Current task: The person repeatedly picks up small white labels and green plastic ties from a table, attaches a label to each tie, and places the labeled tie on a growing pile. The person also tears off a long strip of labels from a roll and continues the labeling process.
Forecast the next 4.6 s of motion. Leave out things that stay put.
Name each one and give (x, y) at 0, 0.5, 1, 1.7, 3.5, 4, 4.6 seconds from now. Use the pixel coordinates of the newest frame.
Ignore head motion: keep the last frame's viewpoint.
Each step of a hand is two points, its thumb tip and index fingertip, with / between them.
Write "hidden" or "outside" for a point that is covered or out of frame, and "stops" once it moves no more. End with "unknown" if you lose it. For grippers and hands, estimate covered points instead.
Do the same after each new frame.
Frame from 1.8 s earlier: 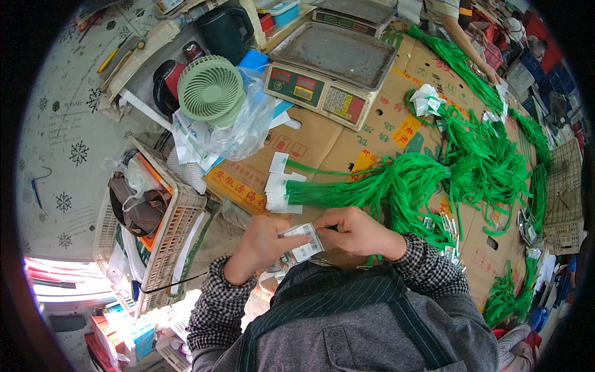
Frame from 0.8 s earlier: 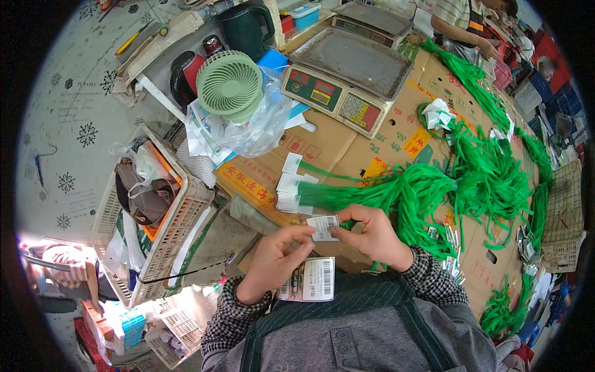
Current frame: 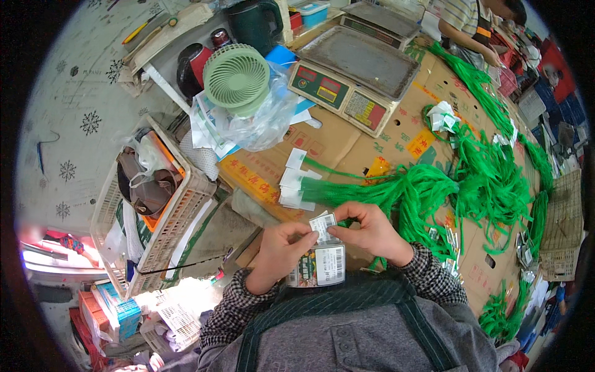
stack of printed barcode labels: (317, 266) (335, 274) (310, 251) (301, 256) (314, 247) (314, 246) (294, 240)
printed barcode label: (323, 228) (337, 241) hidden hidden hidden hidden hidden
green mesh tie with white tab: (308, 161) (308, 161) (308, 161) (308, 161) (347, 224) (347, 225) (357, 213)
printed barcode label: hidden hidden hidden hidden (322, 239) (322, 239) (333, 225)
left hand: (315, 237)/(315, 233) (336, 246)/(331, 256) (311, 255)/(310, 248) (305, 250)/(303, 255) (320, 239)/(308, 241) (320, 238)/(309, 239) (291, 219)/(284, 229)
right hand: (333, 231)/(331, 221) (331, 225)/(331, 223) (346, 250)/(336, 220) (309, 200)/(309, 195) (346, 231)/(335, 225) (346, 232)/(333, 228) (345, 224)/(347, 226)

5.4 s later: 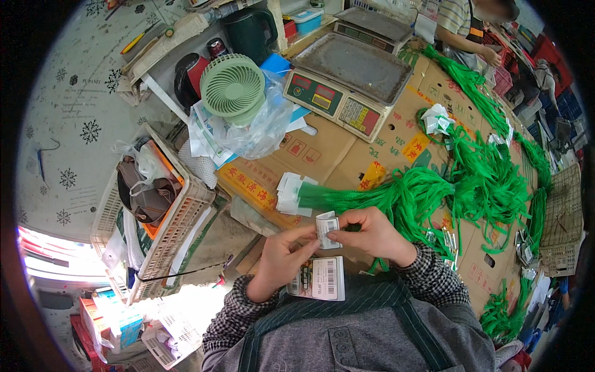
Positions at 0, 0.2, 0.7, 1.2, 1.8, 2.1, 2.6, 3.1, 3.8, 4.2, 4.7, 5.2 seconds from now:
stack of printed barcode labels: (317, 278) (322, 275) (336, 278) (321, 289) (305, 259) (310, 258) (307, 254) (307, 254) (308, 253) (308, 254) (260, 275) (308, 285)
printed barcode label: (327, 231) (325, 232) (336, 245) hidden hidden hidden hidden hidden hidden hidden hidden hidden
green mesh tie with white tab: hidden hidden hidden (319, 197) (323, 203) (328, 229) (336, 231) (336, 232) (336, 233) (335, 237) (353, 215) (345, 230)
printed barcode label: hidden hidden hidden hidden hidden hidden (314, 247) (314, 247) (315, 247) (314, 246) (327, 222) (327, 235)
left hand: (316, 244)/(319, 229) (317, 241)/(319, 233) (336, 253)/(331, 260) (320, 292)/(326, 283) (303, 250)/(304, 250) (312, 248)/(303, 255) (316, 242)/(305, 247) (315, 243)/(306, 245) (317, 244)/(308, 247) (316, 243)/(309, 245) (265, 243)/(274, 251) (313, 251)/(314, 234)
right hand: (333, 238)/(330, 233) (331, 237)/(330, 234) (330, 226)/(330, 225) (333, 212)/(332, 203) (330, 205)/(325, 200) (336, 232)/(328, 225) (337, 238)/(325, 233) (335, 241)/(326, 236) (336, 242)/(326, 239) (331, 248)/(326, 241) (342, 224)/(343, 222) (334, 240)/(333, 234)

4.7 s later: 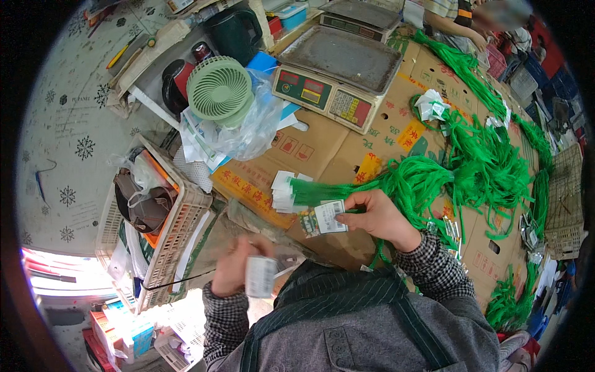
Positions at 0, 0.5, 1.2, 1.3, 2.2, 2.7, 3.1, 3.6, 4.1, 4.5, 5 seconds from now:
stack of printed barcode labels: (259, 276) (307, 284) (319, 277) (322, 278) (300, 263) (310, 272) (306, 266) (290, 243) (296, 236) (296, 236) (277, 240)
green mesh tie with white tab: (350, 210) (341, 226) (335, 231) (335, 230) hidden hidden hidden hidden hidden hidden hidden
printed barcode label: (324, 219) (323, 232) (329, 250) (332, 251) hidden hidden hidden hidden hidden hidden hidden
green mesh tie with white tab: hidden hidden hidden hidden hidden (297, 182) (298, 180) (306, 188) (324, 210) (324, 210) (344, 201)
printed barcode label: hidden hidden hidden hidden hidden hidden hidden hidden (306, 226) (305, 226) (321, 216)
long white backing strip: hidden hidden hidden hidden hidden (253, 280) (260, 278) (269, 275) (279, 272) stops
left hand: (262, 244)/(272, 252) (310, 249)/(311, 232) (321, 246)/(322, 248) (327, 250)/(327, 254) (295, 246)/(293, 250) (308, 271)/(306, 267) (301, 262)/(308, 247) (287, 236)/(279, 242) (300, 224)/(288, 231) (298, 225)/(287, 229) (265, 224)/(264, 232)
right hand: (339, 220)/(340, 218) (330, 238)/(330, 231) (321, 236)/(321, 233) (321, 235)/(321, 234) (304, 253)/(308, 252) (298, 181)/(297, 175) (304, 178)/(303, 179) (313, 186)/(309, 182) (325, 215)/(319, 212) (324, 217)/(318, 214) (334, 208)/(331, 208)

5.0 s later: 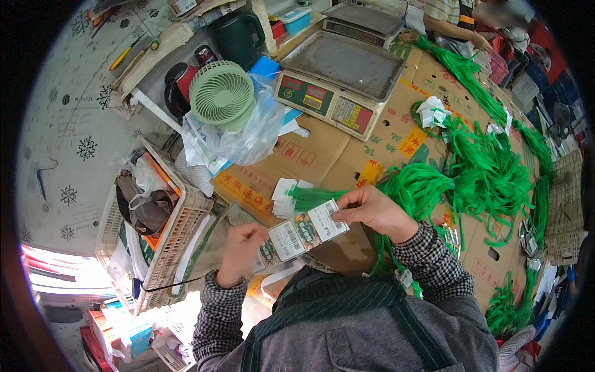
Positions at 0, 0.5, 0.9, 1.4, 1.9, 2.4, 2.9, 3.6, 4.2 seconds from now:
stack of printed barcode labels: (277, 246) (316, 282) (319, 273) (330, 276) (314, 270) (298, 264) (311, 283) (298, 242) (296, 245)
green mesh tie with white tab: (344, 208) (338, 219) (336, 224) (338, 227) hidden hidden hidden hidden hidden
printed barcode label: (321, 223) (308, 226) (317, 230) (325, 239) hidden hidden hidden hidden hidden
green mesh tie with white tab: hidden hidden hidden hidden hidden hidden (296, 195) (312, 213) (321, 221)
long white backing strip: (275, 278) hidden hidden hidden hidden hidden (255, 286) (276, 277) (277, 278)
left hand: (266, 230)/(264, 238) (305, 250)/(305, 231) (307, 244)/(306, 225) (319, 242)/(319, 245) (308, 279)/(304, 273) (297, 251)/(296, 257) (307, 275)/(301, 275) (296, 235)/(289, 237) (303, 235)/(296, 239)
right hand: (334, 216)/(331, 216) (326, 226)/(326, 220) (324, 233)/(321, 226) (315, 234)/(316, 232) (368, 262)/(362, 247) (310, 257)/(308, 252) (299, 200)/(298, 190) (321, 217)/(314, 211) (324, 227)/(315, 222)

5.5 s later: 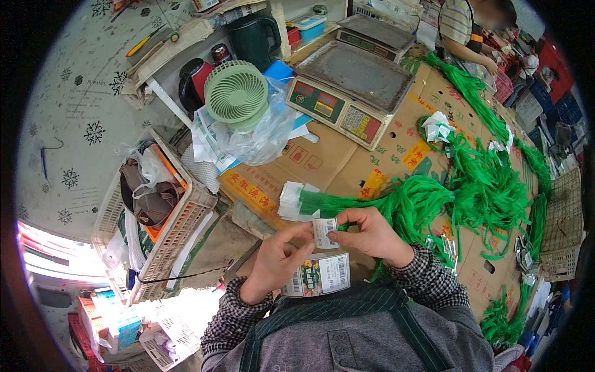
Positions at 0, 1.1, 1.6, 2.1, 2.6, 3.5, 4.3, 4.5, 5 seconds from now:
stack of printed barcode labels: (317, 275) (314, 283) (309, 266) (299, 268) (179, 253) (299, 249) stops
green mesh tie with white tab: hidden hidden hidden hidden (306, 194) (329, 229) stops
long white backing strip: hidden hidden hidden (251, 287) (228, 270) (268, 276) stops
left hand: (308, 247)/(310, 227) (312, 275)/(313, 269) (311, 267)/(313, 249) (303, 260)/(296, 269) (174, 252)/(173, 248) (305, 241)/(292, 246) stops
right hand: (332, 237)/(330, 231) (389, 264)/(388, 261) (318, 272)/(321, 275) (310, 251)/(311, 248) (312, 191)/(314, 189) (327, 235)/(322, 230) stops

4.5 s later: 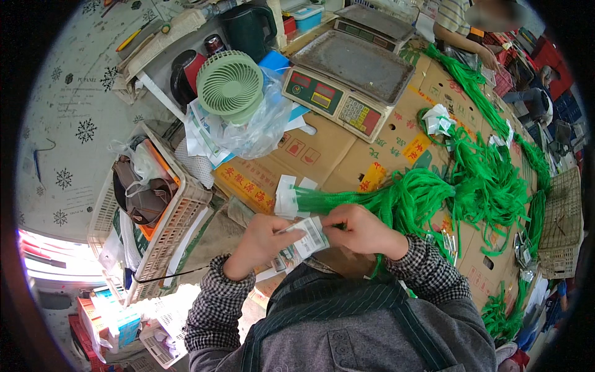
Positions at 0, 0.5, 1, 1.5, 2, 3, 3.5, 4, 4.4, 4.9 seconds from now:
stack of printed barcode labels: (297, 246) (297, 249) (303, 244) (270, 270) (304, 273) (302, 285) (288, 274) (303, 279) (289, 261) (300, 243)
green mesh tie with white tab: (329, 226) (329, 228) (326, 226) (342, 212) (334, 232) hidden hidden hidden hidden hidden
printed barcode label: (306, 238) (305, 242) (306, 230) (320, 212) (313, 235) hidden hidden hidden hidden hidden
green mesh tie with white tab: hidden hidden hidden hidden hidden hidden hidden (300, 197) (312, 194) (319, 209)
long white backing strip: (266, 274) (266, 275) (278, 277) hidden hidden hidden hidden hidden hidden hidden
left hand: (301, 235)/(288, 241) (304, 238)/(290, 246) (301, 238)/(293, 240) (266, 244)/(275, 243) (303, 244)/(307, 240) (302, 282)/(308, 273) (290, 266)/(288, 269) (301, 276)/(310, 263) (285, 249)/(287, 247) (301, 239)/(293, 240)
right hand: (329, 232)/(325, 226) (327, 235)/(323, 230) (318, 241)/(321, 236) (335, 217)/(340, 212) (321, 241)/(324, 235) (358, 275)/(356, 254) (306, 234)/(307, 231) (307, 201)/(306, 199) (316, 193)/(313, 191) (324, 208)/(317, 204)

